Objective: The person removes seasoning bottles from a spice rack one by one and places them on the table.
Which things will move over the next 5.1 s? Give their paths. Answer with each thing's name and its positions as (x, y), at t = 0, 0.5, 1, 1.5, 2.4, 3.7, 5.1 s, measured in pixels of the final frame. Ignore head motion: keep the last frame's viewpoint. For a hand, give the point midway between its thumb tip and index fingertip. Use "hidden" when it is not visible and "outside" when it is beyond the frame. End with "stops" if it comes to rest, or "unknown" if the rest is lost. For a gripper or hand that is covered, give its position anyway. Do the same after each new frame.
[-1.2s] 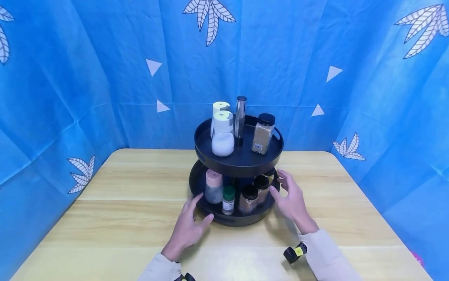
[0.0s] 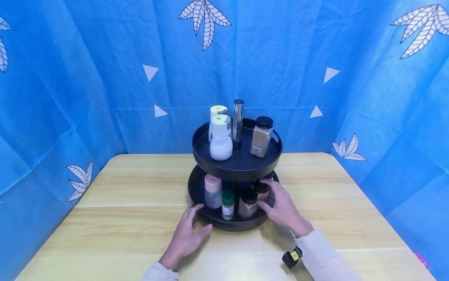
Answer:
black-lidded jar of tan spice: (260, 193) (259, 192) (260, 191) (261, 191) (261, 192) (264, 191) (269, 188)
right hand: (257, 192) (257, 192) (257, 191) (258, 191) (259, 191) (261, 185) (268, 180)

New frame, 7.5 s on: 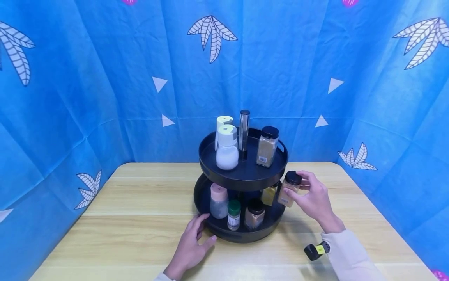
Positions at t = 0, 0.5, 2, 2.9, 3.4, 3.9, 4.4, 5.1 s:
black-lidded jar of tan spice: (290, 189) (293, 187) (298, 189) (300, 192) (299, 194) (298, 196) (297, 198) (296, 200)
right hand: (290, 182) (294, 181) (299, 183) (301, 186) (300, 189) (299, 191) (297, 193) (296, 195)

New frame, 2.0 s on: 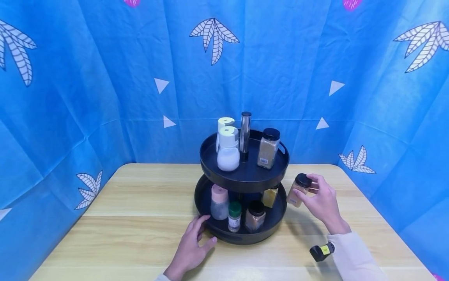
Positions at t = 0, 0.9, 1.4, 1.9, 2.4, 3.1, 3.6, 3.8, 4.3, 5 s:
black-lidded jar of tan spice: (299, 190) (301, 193) (300, 196) (299, 198) stops
right hand: (300, 185) (302, 188) (300, 191) (299, 193) (298, 195) (297, 197) (296, 197) (297, 197) (297, 194) (296, 187)

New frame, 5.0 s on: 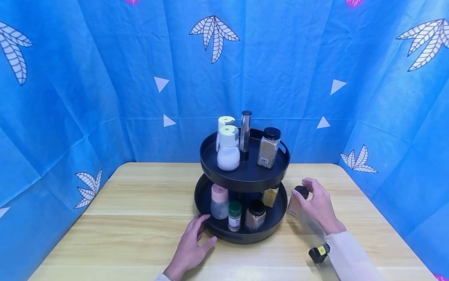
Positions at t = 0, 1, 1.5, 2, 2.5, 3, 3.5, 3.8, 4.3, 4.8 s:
right hand: (297, 187) (279, 182) (270, 185) stops

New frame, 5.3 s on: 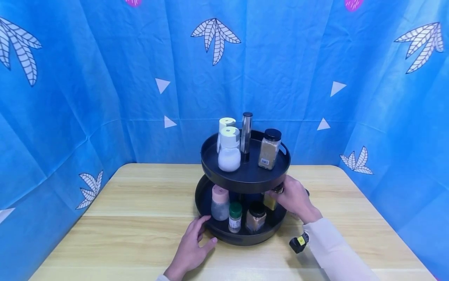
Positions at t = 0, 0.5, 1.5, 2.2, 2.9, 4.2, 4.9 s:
black-lidded jar of yellow spice: (272, 198) (274, 197) (278, 192) (280, 191) (282, 187) (288, 181) (291, 178)
right hand: (268, 187) (269, 186) (273, 184) (276, 182) (279, 177) (285, 170) (288, 168)

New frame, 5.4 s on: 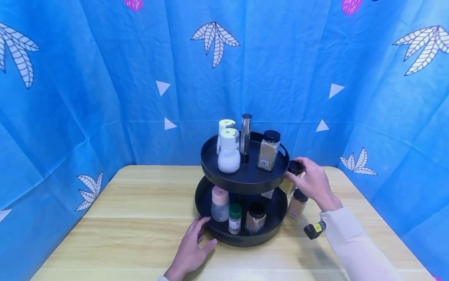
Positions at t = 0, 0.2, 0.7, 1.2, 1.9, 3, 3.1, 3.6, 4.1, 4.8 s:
black-lidded jar of yellow spice: (291, 177) (292, 176) (294, 174) (298, 172) (305, 172) (311, 173) (311, 174) (311, 176) (312, 179) (312, 182)
right hand: (289, 167) (289, 166) (293, 164) (297, 163) (304, 162) (310, 164) (310, 165) (310, 166) (310, 169) (311, 173)

